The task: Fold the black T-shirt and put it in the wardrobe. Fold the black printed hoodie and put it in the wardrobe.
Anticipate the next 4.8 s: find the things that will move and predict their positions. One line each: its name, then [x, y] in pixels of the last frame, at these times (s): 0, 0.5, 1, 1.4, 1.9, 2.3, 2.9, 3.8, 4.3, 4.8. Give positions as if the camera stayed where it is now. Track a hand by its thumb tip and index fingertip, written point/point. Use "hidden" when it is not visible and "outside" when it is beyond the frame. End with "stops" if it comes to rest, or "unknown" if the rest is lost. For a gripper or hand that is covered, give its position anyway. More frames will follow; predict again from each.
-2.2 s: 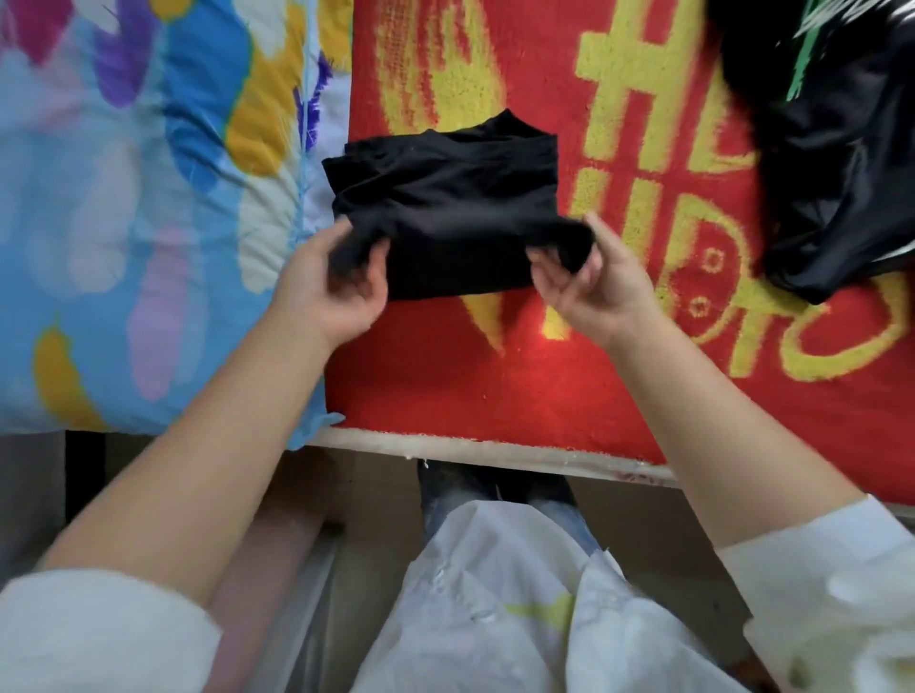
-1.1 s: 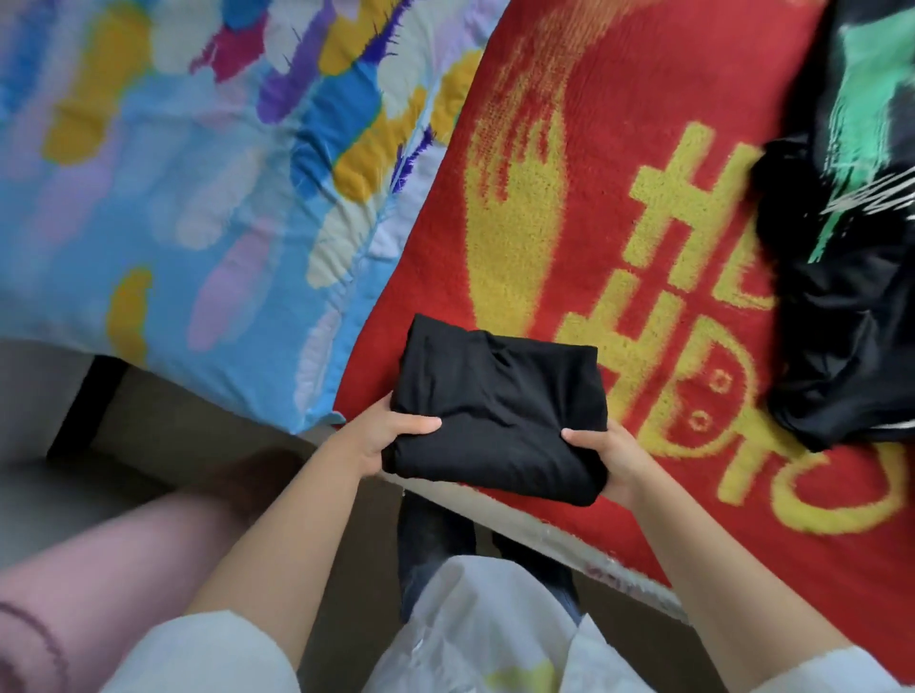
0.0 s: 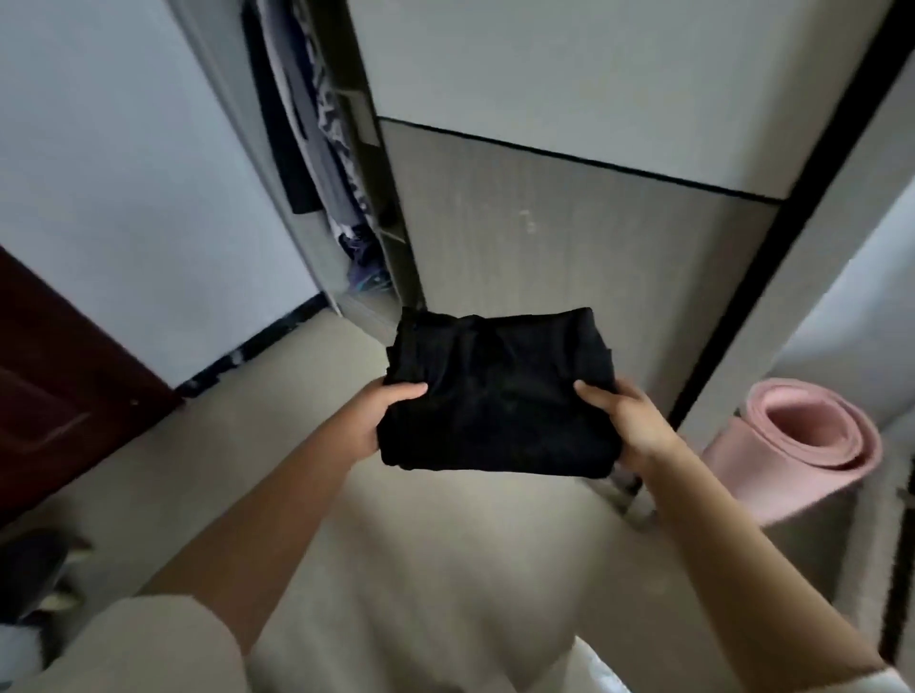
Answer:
plain black T-shirt: [499, 393] [276, 242] [234, 105] [294, 44] outside outside outside outside hidden hidden
left hand: [436, 391]/[444, 381] [215, 250]/[231, 248] [180, 95]/[187, 98] [257, 31]/[269, 38] outside outside outside [387, 63]/[400, 64] [332, 159]/[345, 165] [395, 263]/[411, 273]
right hand: [569, 385]/[559, 382] [320, 215]/[313, 208] [268, 87]/[262, 80] [324, 37]/[325, 31] [399, 5]/[422, 5] outside outside [370, 53]/[386, 53] [284, 171]/[300, 177] [279, 295]/[300, 312]

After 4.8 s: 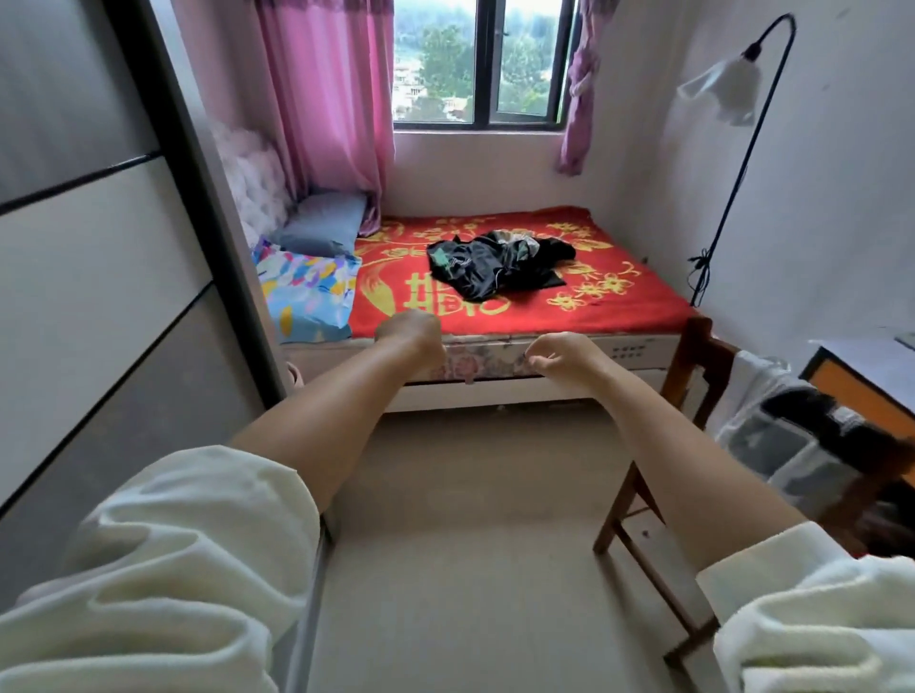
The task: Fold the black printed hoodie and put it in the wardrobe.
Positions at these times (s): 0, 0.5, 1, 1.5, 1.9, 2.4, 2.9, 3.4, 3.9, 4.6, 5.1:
black printed sweatshirt (hoodie): [479, 267] [479, 267] [479, 267] [479, 267] [479, 267] [484, 250] [508, 263] [495, 255] [444, 283] [422, 281] [416, 293]
left hand: [433, 342]/[426, 346] [413, 229]/[410, 234] [432, 199]/[429, 202] [436, 239]/[434, 244] [454, 282]/[456, 281] [483, 261]/[482, 263] [531, 278]/[537, 283] [477, 235]/[475, 236] [402, 255]/[397, 249] [379, 238]/[378, 232] [370, 246]/[368, 245]
right hand: [529, 355]/[520, 354] [487, 243]/[485, 248] [489, 205]/[487, 211] [495, 244]/[495, 250] [480, 288]/[492, 296] [501, 276]/[500, 278] [564, 263]/[560, 256] [523, 248]/[524, 251] [473, 252]/[469, 256] [465, 220]/[463, 222] [453, 238]/[451, 237]

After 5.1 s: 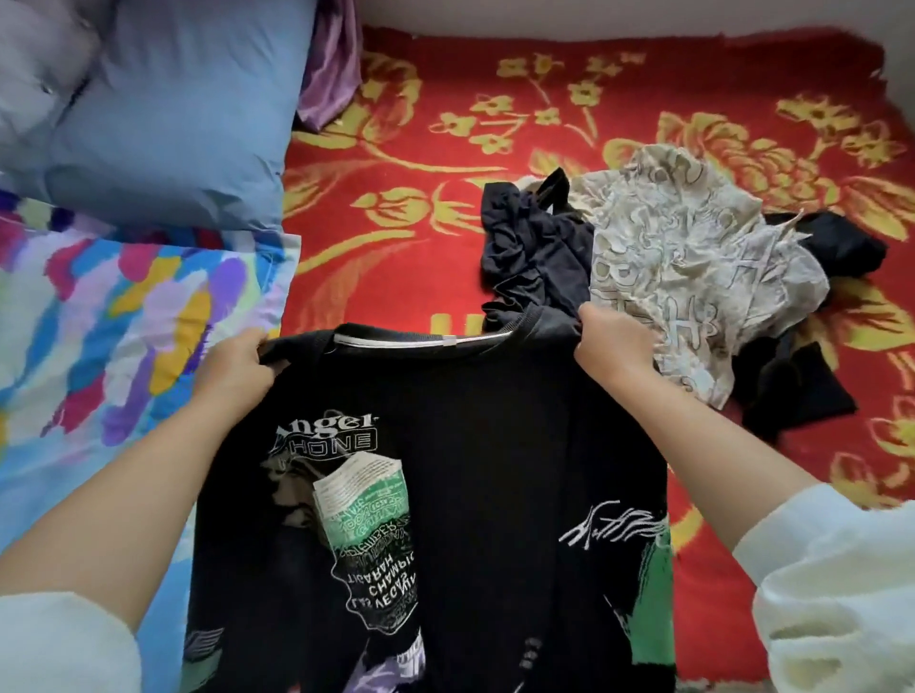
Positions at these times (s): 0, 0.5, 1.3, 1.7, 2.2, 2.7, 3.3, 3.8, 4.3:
black printed sweatshirt (hoodie): [443, 507] [434, 478] [459, 477] [416, 501] [426, 486] [420, 493] [429, 494] [433, 492] [425, 498]
left hand: [274, 363]/[266, 362] [405, 386]/[395, 365] [429, 448]/[418, 415] [308, 543]/[297, 528] [412, 425]/[409, 435] [366, 452]/[336, 436] [353, 445]/[349, 436] [294, 470]/[298, 459] [283, 568]/[236, 552]
right hand: [597, 333]/[591, 328] [523, 371]/[537, 331] [682, 434]/[663, 418] [425, 411]/[427, 406] [490, 448]/[497, 429] [461, 468]/[467, 408] [562, 479]/[563, 435] [571, 343]/[576, 337] [467, 495]/[456, 460]

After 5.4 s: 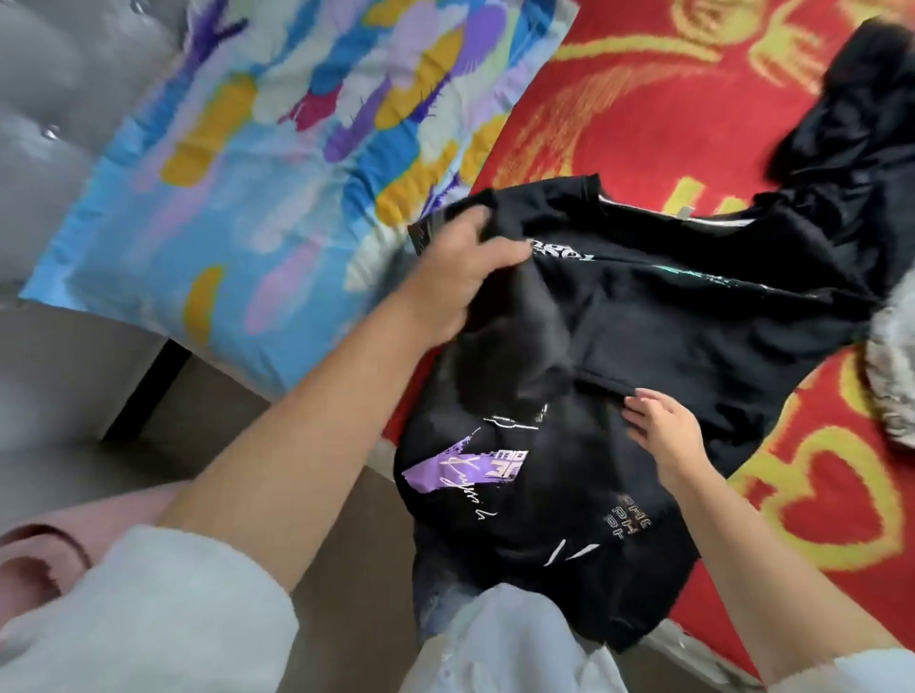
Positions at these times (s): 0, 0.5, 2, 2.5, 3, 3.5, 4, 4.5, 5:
black printed sweatshirt (hoodie): [600, 379] [594, 379] [591, 372] [582, 387] [573, 447] [567, 505] [567, 502] [569, 500] [564, 551]
left hand: [537, 249]/[537, 227] [478, 301]/[486, 281] [465, 378]/[441, 323] [400, 501]/[395, 488] [379, 550]/[369, 530] [375, 619]/[346, 550] [368, 641]/[375, 632] [333, 570]/[329, 566] [323, 682]/[318, 658]
right hand: [640, 401]/[621, 393] [683, 388]/[740, 375] [673, 495]/[735, 493] [589, 619]/[610, 621] outside outside outside outside outside

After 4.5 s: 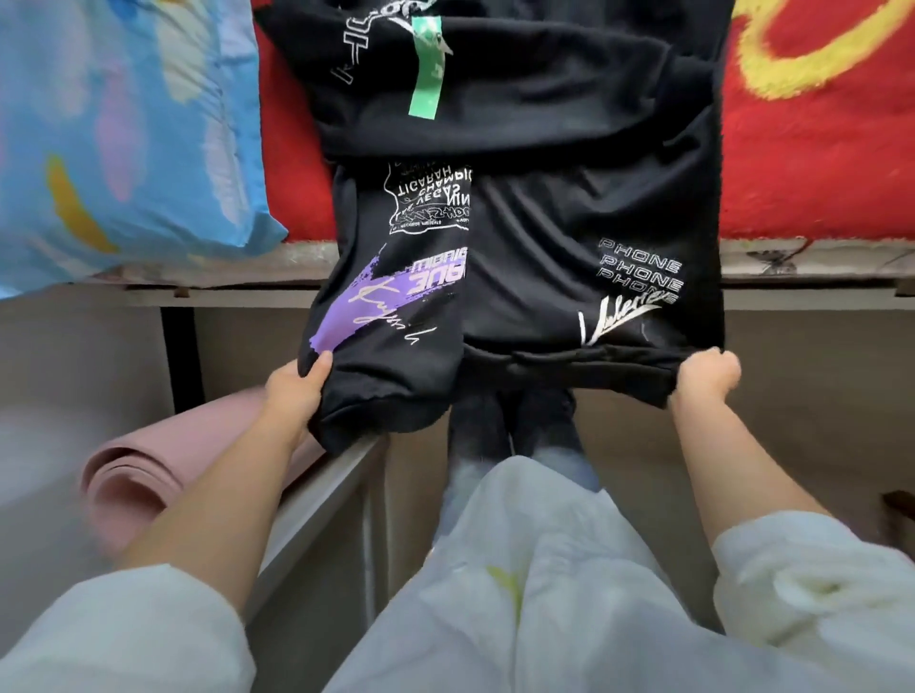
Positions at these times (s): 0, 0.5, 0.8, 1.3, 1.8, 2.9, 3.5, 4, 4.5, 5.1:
black printed sweatshirt (hoodie): [515, 171] [525, 215] [490, 134] [489, 28] [513, 62] [634, 66] outside [388, 44] [398, 79] [401, 126]
left hand: [325, 351]/[329, 357] [369, 435]/[364, 429] [304, 254]/[295, 262] outside/[267, 10] [424, 112]/[403, 59] outside outside [262, 107]/[310, 51] [326, 157]/[363, 142] [314, 100]/[321, 113]
right hand: [706, 349]/[703, 353] [761, 386]/[769, 408] [813, 141]/[799, 159] outside [741, 64]/[730, 60] [709, 121]/[708, 132] [493, 89]/[534, 55] [349, 143]/[338, 140] [498, 131]/[454, 133] [507, 115]/[496, 125]

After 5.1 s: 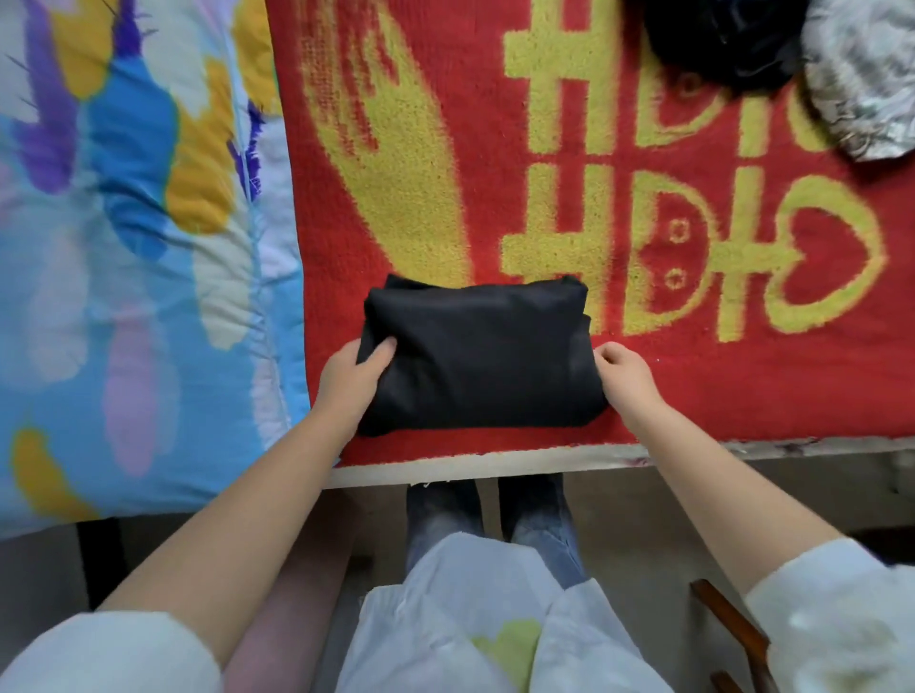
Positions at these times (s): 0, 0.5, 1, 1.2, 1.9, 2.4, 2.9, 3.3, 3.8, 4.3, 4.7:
black printed sweatshirt (hoodie): [479, 354] [477, 352] [488, 418] [498, 470] outside outside hidden hidden hidden hidden hidden
left hand: [389, 338]/[389, 341] [465, 344]/[436, 294] [429, 426]/[407, 400] [435, 517]/[420, 484] outside outside unknown
right hand: [588, 348]/[587, 368] [496, 327]/[504, 284] [545, 378]/[563, 372] [546, 438]/[544, 404] outside unknown

